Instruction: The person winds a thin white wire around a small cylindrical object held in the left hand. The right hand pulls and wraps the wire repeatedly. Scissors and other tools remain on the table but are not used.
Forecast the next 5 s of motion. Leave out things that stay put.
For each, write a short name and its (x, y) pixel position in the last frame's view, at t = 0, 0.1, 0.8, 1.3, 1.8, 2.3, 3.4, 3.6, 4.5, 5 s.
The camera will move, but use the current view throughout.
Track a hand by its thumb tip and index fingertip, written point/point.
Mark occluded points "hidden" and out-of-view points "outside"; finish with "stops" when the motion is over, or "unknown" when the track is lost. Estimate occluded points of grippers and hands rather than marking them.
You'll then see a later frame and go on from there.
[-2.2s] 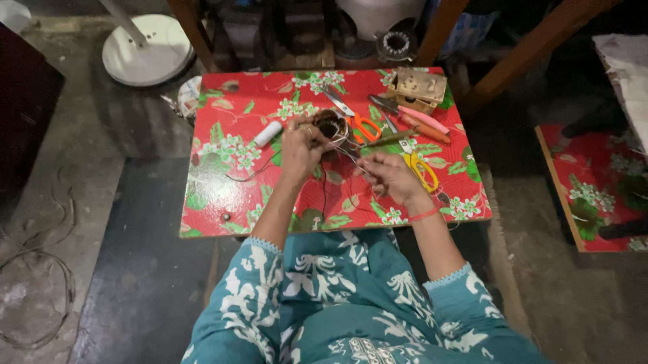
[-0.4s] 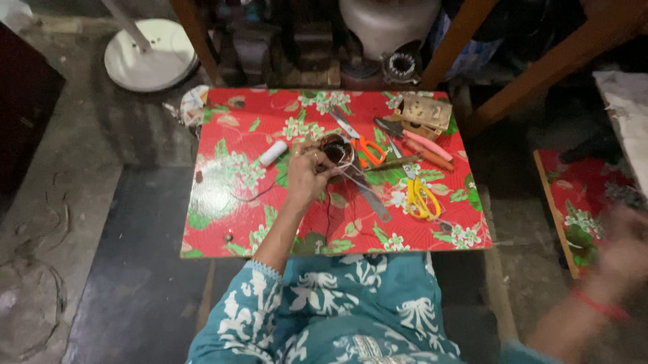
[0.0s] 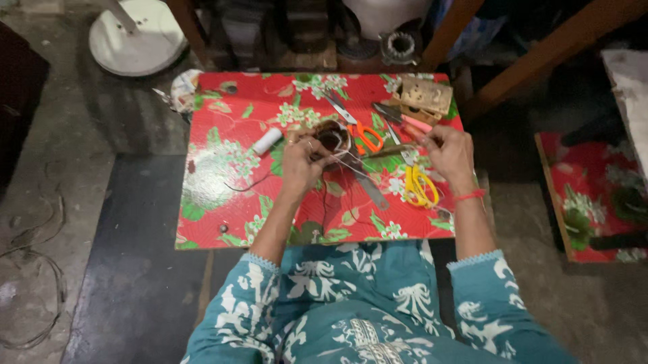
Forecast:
thin white wire: (354, 168) (355, 169) (360, 172) (361, 173) (340, 164) (349, 165) (456, 154) (372, 153) (412, 183) (353, 164)
right hand: (426, 137)/(431, 136) (438, 138)/(442, 137) (443, 192)/(442, 173) (408, 189)/(412, 174) (342, 174)/(350, 167) (364, 125)/(366, 116) (629, 167)/(624, 163) (480, 164)/(490, 154) (474, 213)/(472, 212) (362, 156)/(363, 145)

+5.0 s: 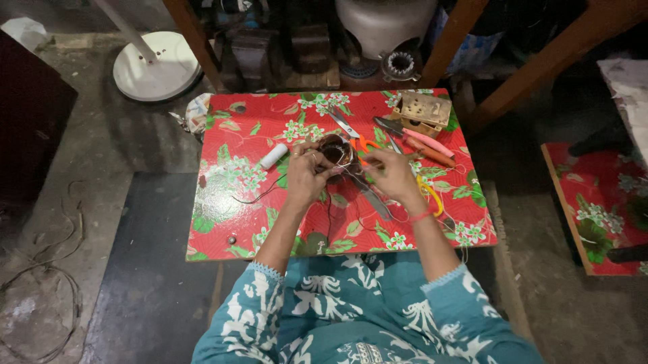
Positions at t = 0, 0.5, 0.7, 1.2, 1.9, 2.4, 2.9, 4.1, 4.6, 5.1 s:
thin white wire: (356, 176) (351, 174) (351, 167) (354, 172) (356, 171) (354, 172) (347, 175) (343, 167) (344, 166) (349, 172)
right hand: (365, 168)/(366, 158) (360, 167)/(361, 160) (364, 165)/(365, 160) (369, 178)/(372, 175) (368, 180)/(373, 182) (363, 182)/(364, 184) (374, 186)/(374, 192) (347, 168)/(352, 166) (352, 167)/(354, 168) (352, 182)/(358, 178)

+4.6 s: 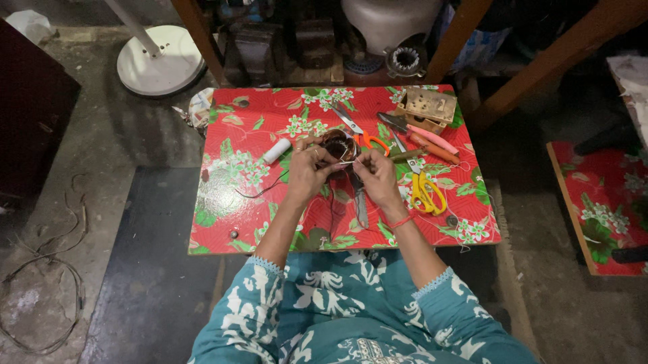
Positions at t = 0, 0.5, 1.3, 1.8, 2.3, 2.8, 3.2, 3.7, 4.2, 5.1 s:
thin white wire: (347, 163) (353, 168) (346, 159) (346, 157) (346, 158) (346, 157) (345, 162) (343, 166) (343, 169) (350, 187)
left hand: (338, 170)/(333, 160) (338, 169)/(333, 160) (339, 168)/(333, 158) (355, 175)/(339, 157) (350, 171)/(341, 158) (337, 166)/(337, 164) (336, 182)/(334, 164) (336, 183)/(333, 158) (329, 183)/(331, 160) (332, 177)/(332, 163)
right hand: (355, 164)/(358, 164) (356, 178)/(361, 174) (354, 153)/(355, 158) (351, 155)/(353, 160) (354, 154)/(356, 162) (349, 156)/(351, 163) (346, 155)/(348, 163) (346, 162)/(348, 169) (349, 167)/(352, 173) (359, 203)/(364, 208)

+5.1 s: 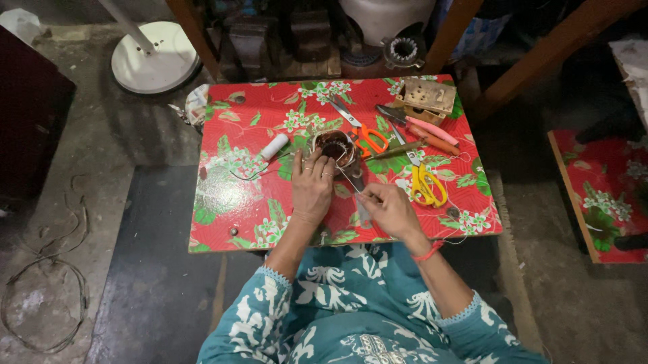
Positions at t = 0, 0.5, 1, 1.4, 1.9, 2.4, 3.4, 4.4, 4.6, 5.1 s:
thin white wire: (349, 181) (348, 183) (348, 187) (349, 189) (348, 176) (346, 165) (349, 177) (349, 174) (348, 177) (345, 180)
left hand: (331, 171)/(331, 158) (332, 172)/(334, 158) (339, 161)/(334, 134) (336, 168)/(337, 142) (339, 174)/(336, 139) (337, 176)/(338, 143) (337, 171)/(337, 141) (342, 183)/(339, 155) (337, 172)/(339, 159) (335, 165)/(335, 166)
right hand: (359, 197)/(364, 202) (356, 200)/(359, 207) (356, 202)/(361, 205) (356, 203)/(360, 206) (358, 190)/(358, 195) (355, 168)/(353, 172) (361, 193)/(358, 197) (362, 184)/(360, 189) (361, 188)/(358, 193) (354, 204)/(351, 194)

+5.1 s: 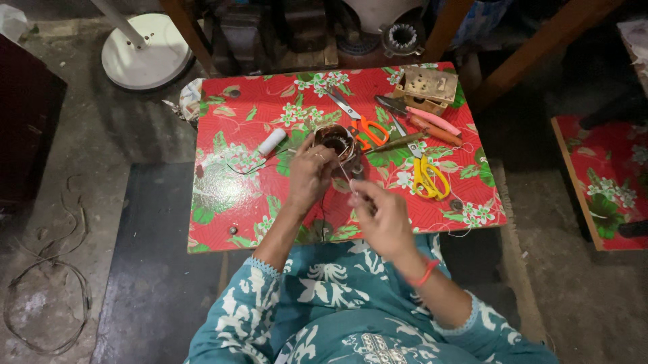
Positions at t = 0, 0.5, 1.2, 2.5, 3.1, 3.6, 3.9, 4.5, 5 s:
thin white wire: (345, 176) (356, 174) (367, 177) (362, 176) (360, 175) (361, 176) (359, 174) (347, 167) (350, 168)
right hand: (355, 200)/(352, 190) (363, 305)/(373, 286) (441, 159)/(442, 146) (398, 148)/(394, 149) (399, 148)/(398, 152) (388, 160)/(390, 161) (397, 173)/(396, 167) (360, 169)/(358, 164) (365, 175)/(363, 170)

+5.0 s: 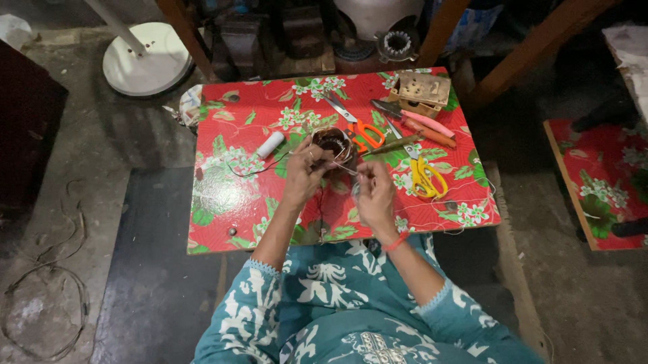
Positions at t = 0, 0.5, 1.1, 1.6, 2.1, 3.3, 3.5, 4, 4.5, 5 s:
right hand: (361, 175)/(359, 171) (354, 169)/(355, 162) (342, 167)/(358, 161) (342, 165)/(361, 154) (345, 170)/(359, 151) (346, 164)/(354, 144) (348, 170)/(354, 152) (347, 172)/(355, 160) (346, 173)/(353, 157) (347, 166)/(357, 150)

